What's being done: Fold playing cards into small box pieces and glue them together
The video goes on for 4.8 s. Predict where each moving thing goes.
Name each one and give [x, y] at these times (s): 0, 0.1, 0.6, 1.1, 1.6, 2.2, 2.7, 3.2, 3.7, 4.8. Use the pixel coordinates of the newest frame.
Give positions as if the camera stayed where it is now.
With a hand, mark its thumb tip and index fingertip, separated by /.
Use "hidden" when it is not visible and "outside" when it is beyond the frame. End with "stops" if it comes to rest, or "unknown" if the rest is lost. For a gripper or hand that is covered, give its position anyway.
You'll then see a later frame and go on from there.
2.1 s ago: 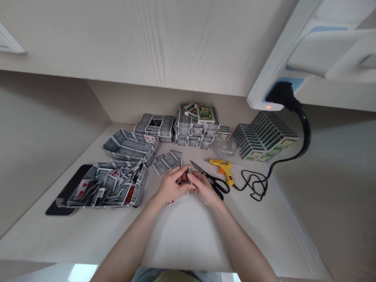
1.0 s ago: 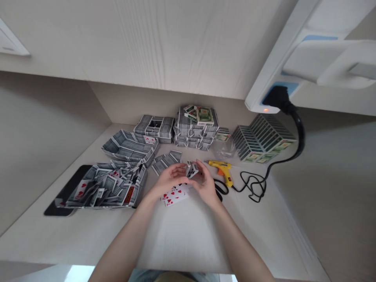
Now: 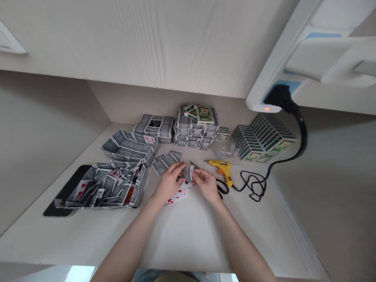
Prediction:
folded grey playing-card square: [188, 172] [188, 172] [189, 175] [188, 171] [190, 173] [188, 178] [168, 163] [164, 161] stops
seven of clubs playing card: hidden hidden hidden hidden hidden hidden [181, 181] [181, 181] [183, 179] [200, 168]
eight of clubs playing card: hidden hidden hidden hidden hidden hidden [175, 183] [175, 183] [178, 179] [183, 173]
left hand: [182, 179]/[187, 165] [182, 179]/[188, 166] [184, 180]/[190, 167] [184, 178]/[188, 164] [189, 182]/[193, 168] [183, 171]/[183, 181] [174, 162]/[173, 170] [167, 163]/[157, 156] [171, 165]/[172, 162] [187, 181]/[186, 167]
right hand: [193, 174]/[192, 172] [192, 174]/[192, 174] [193, 175]/[195, 178] [191, 176]/[192, 168] [194, 173]/[194, 176] [189, 176]/[189, 178] [191, 175]/[191, 173] [182, 187]/[183, 172] [182, 186]/[185, 172] [201, 169]/[202, 165]

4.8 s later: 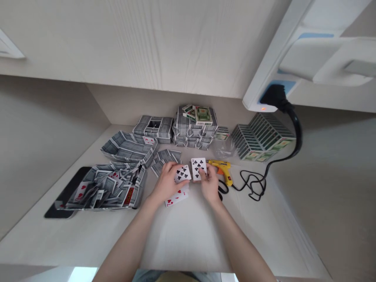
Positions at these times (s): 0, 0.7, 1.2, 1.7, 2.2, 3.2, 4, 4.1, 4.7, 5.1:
seven of clubs playing card: [199, 168] [189, 173] stops
eight of clubs playing card: [183, 174] [183, 178] [181, 173] [179, 174] [179, 174] [178, 174] [178, 175] [178, 174] [195, 173] [196, 174]
left hand: [187, 182]/[185, 167] [189, 179]/[188, 165] [184, 171]/[180, 174] [184, 173]/[183, 171] [185, 173]/[182, 172] [182, 171]/[182, 169] [179, 169]/[182, 169] [179, 170]/[182, 170] [185, 172]/[187, 172] [185, 172]/[185, 177]
right hand: [200, 169]/[201, 165] [193, 175]/[191, 171] [193, 173]/[192, 172] [195, 172]/[192, 174] [193, 173]/[192, 175] [191, 174]/[189, 174] [191, 174]/[189, 173] [192, 174]/[190, 173] stops

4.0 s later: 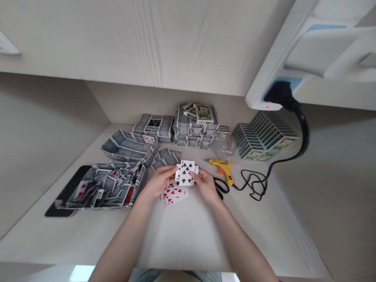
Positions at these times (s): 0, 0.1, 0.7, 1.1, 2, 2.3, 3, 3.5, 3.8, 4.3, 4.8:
eight of clubs playing card: [178, 174] [178, 174] [195, 172] [196, 174] [196, 175] [196, 175] [196, 173] [193, 175] [198, 170] stops
left hand: [179, 169]/[182, 169] [179, 170]/[182, 169] [185, 171]/[187, 172] [185, 171]/[185, 176] [183, 171]/[181, 181] [183, 171]/[181, 182] [183, 170]/[183, 178] [183, 170]/[179, 182] [185, 170]/[185, 175] stops

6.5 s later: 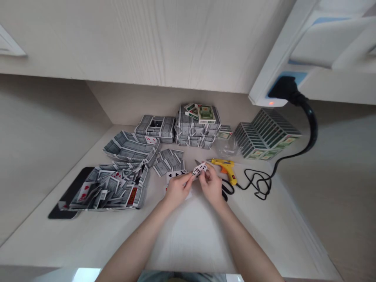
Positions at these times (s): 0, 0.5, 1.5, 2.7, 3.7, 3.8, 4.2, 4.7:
seven of clubs playing card: [199, 169] [199, 173] [199, 168] [195, 172] [185, 180] [185, 180] [183, 179] [186, 175]
left hand: [194, 179]/[196, 180] [197, 183]/[198, 186] [193, 179]/[195, 179] [194, 175]/[196, 176] [196, 177]/[198, 174] [195, 177]/[197, 174] [192, 174]/[192, 174] [187, 170]/[189, 170]
right hand: [202, 172]/[202, 165] [204, 171]/[201, 169] [200, 173]/[199, 173] [203, 168]/[193, 168] [189, 178]/[186, 183] [188, 180]/[184, 183] [186, 182]/[186, 188] [193, 175]/[189, 171]

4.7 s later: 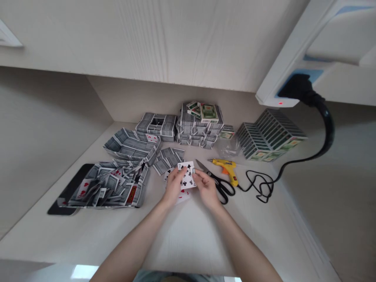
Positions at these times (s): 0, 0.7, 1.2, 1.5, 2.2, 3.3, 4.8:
seven of clubs playing card: [187, 175] [188, 175] [189, 176] [189, 177] [191, 178] [191, 183] [192, 185]
left hand: [187, 170]/[189, 170] [184, 171]/[184, 161] [183, 172]/[185, 164] [183, 173]/[186, 165] [186, 171]/[188, 165] [185, 175]/[188, 174] [191, 174]/[188, 180]
right hand: [194, 176]/[190, 171] [195, 175]/[194, 169] [195, 176]/[194, 169] [195, 176]/[195, 170] [197, 174]/[197, 171] [198, 175]/[197, 173] [195, 174]/[197, 180]

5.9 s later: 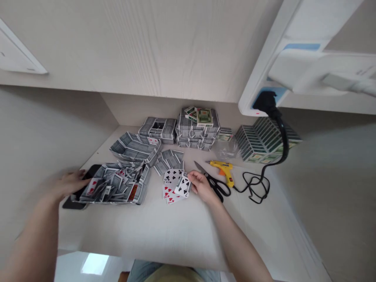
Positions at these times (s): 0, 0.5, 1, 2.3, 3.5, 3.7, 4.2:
seven of clubs playing card: [183, 186] [182, 186] [182, 186] [188, 172] [189, 177] stops
right hand: [189, 175]/[189, 181] [187, 176]/[188, 181] [187, 175]/[187, 180] [194, 172]/[194, 169] [194, 173]/[194, 172] stops

